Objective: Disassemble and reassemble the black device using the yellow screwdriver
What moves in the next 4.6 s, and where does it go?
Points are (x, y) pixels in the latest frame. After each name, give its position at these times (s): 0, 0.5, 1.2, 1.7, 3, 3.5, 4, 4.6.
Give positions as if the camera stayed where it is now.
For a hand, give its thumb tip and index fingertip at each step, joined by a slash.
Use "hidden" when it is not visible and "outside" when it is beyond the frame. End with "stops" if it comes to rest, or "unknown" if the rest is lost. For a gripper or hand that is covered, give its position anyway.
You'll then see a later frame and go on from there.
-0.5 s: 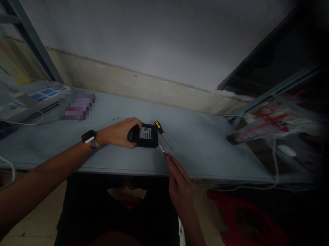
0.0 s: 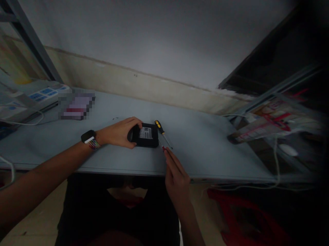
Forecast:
black device cover with label: (146, 134) (146, 134) (146, 134) (146, 133) (148, 114) (145, 112) stops
black device base with green circuit board: (147, 145) (147, 145) (147, 145) (148, 145) (147, 134) (147, 135) (146, 137) (146, 138)
small red-handled screwdriver: (163, 148) (163, 141) (162, 136) (179, 137) hidden hidden hidden hidden
left hand: (133, 143)/(142, 130) (134, 143)/(142, 130) (134, 144)/(142, 130) (134, 143)/(142, 129) (140, 132)/(141, 112) (136, 131)/(140, 114) (135, 131)/(142, 126) (137, 132)/(143, 129)
right hand: (169, 164)/(167, 150) (167, 156)/(163, 141) (166, 146)/(160, 133) (184, 148)/(180, 136) (157, 116)/(155, 115) (150, 108)/(149, 107) (149, 108)/(146, 107) (156, 124)/(157, 122)

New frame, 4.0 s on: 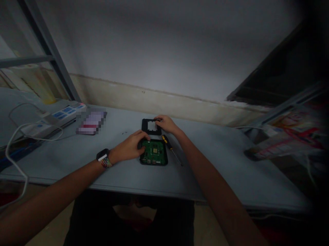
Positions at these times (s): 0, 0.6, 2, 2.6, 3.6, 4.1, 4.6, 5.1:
black device cover with label: (151, 126) (152, 127) (152, 127) (151, 127) (153, 127) (154, 127) (153, 127) (158, 123)
yellow and black screwdriver: (170, 146) (171, 146) (181, 139) hidden (185, 142) stops
left hand: (143, 147)/(150, 142) (145, 147)/(150, 144) (147, 141)/(151, 140) (141, 127)/(146, 124) (140, 133)/(148, 123) (146, 127)/(146, 122) unknown
right hand: (156, 122)/(153, 120) (163, 138)/(164, 136) (179, 138)/(174, 132) (169, 133)/(162, 127) (167, 134)/(160, 129) (166, 133)/(160, 128) (166, 132)/(160, 129) (175, 119)/(168, 123)

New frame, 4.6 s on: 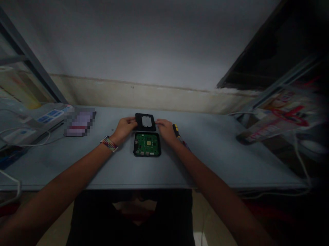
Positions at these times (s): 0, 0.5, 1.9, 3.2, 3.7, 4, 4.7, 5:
black device cover with label: (145, 122) (148, 117) (146, 142) (146, 143) (141, 143) (139, 145) (147, 144) (149, 144)
right hand: (159, 125)/(153, 123) (165, 112)/(159, 116) (148, 156)/(140, 139) (147, 156)/(140, 140) (138, 145)/(134, 134) (136, 147)/(131, 137) (153, 126)/(147, 124) (151, 131)/(148, 126)

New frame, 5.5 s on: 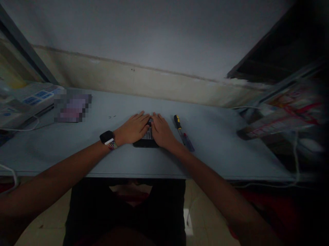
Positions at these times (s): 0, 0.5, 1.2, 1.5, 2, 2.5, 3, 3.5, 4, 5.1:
yellow and black screwdriver: (179, 127) (179, 127) (175, 116) (174, 115) (154, 92) (136, 102) (130, 103) (130, 104) (134, 104) (167, 104)
tiny dark screw: hidden hidden (116, 116) (116, 116) (116, 116) (116, 116) (116, 116) (116, 116) (119, 115) (148, 112)
left hand: (148, 126)/(151, 117) (148, 125)/(150, 118) (161, 138)/(164, 129) (162, 139)/(164, 128) (163, 140)/(163, 130) (156, 142)/(159, 130) (156, 151)/(160, 133) (156, 150)/(160, 133) (155, 150)/(160, 132) (142, 150)/(152, 126)
right hand: (151, 123)/(149, 116) (152, 122)/(150, 118) (171, 114)/(171, 114) (170, 101)/(170, 103) (158, 91)/(162, 94) (141, 104)/(142, 102) (137, 106)/(137, 103) (137, 106)/(137, 103) (140, 106)/(140, 103) (171, 104)/(171, 101)

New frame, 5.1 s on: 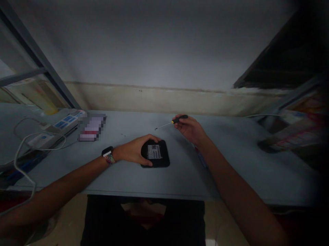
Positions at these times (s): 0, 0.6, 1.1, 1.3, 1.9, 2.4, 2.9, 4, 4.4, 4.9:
yellow and black screwdriver: (173, 122) (172, 123) (169, 126) (169, 126) (169, 124) (167, 123) (166, 124) (163, 129) (162, 130) (156, 129)
tiny dark screw: (156, 128) (154, 132) (152, 135) (152, 136) (150, 135) (149, 135) (149, 136) hidden hidden hidden
left hand: (152, 167)/(160, 143) (152, 138)/(153, 135) (152, 137)/(152, 138) (152, 137)/(152, 139) (151, 137)/(151, 139) (150, 137)/(152, 138) (150, 137)/(152, 139) (144, 142)/(150, 144) stops
right hand: (178, 120)/(177, 117) (176, 122)/(176, 118) (173, 124)/(173, 120) (173, 125)/(173, 120) (170, 123)/(173, 114) (175, 119)/(172, 112) (174, 120)/(173, 113) (168, 126)/(167, 120) (165, 128)/(165, 121) (156, 128)/(159, 122)

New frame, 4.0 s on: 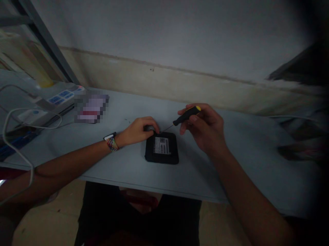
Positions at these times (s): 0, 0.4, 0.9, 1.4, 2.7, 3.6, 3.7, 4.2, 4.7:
yellow and black screwdriver: (180, 120) (179, 120) (173, 118) (165, 116) (165, 120) (164, 121) (165, 121) (165, 121) (163, 122)
left hand: (151, 131)/(159, 134) (151, 132)/(158, 134) (151, 132)/(158, 134) (152, 132)/(159, 133) (153, 143)/(162, 131) stops
right hand: (188, 116)/(188, 108) (184, 118)/(184, 109) (173, 116)/(177, 110) (171, 109)/(165, 99) (162, 111)/(172, 109) (169, 108)/(169, 107) (166, 110)/(172, 109) (166, 110)/(172, 111) (168, 110)/(166, 107)

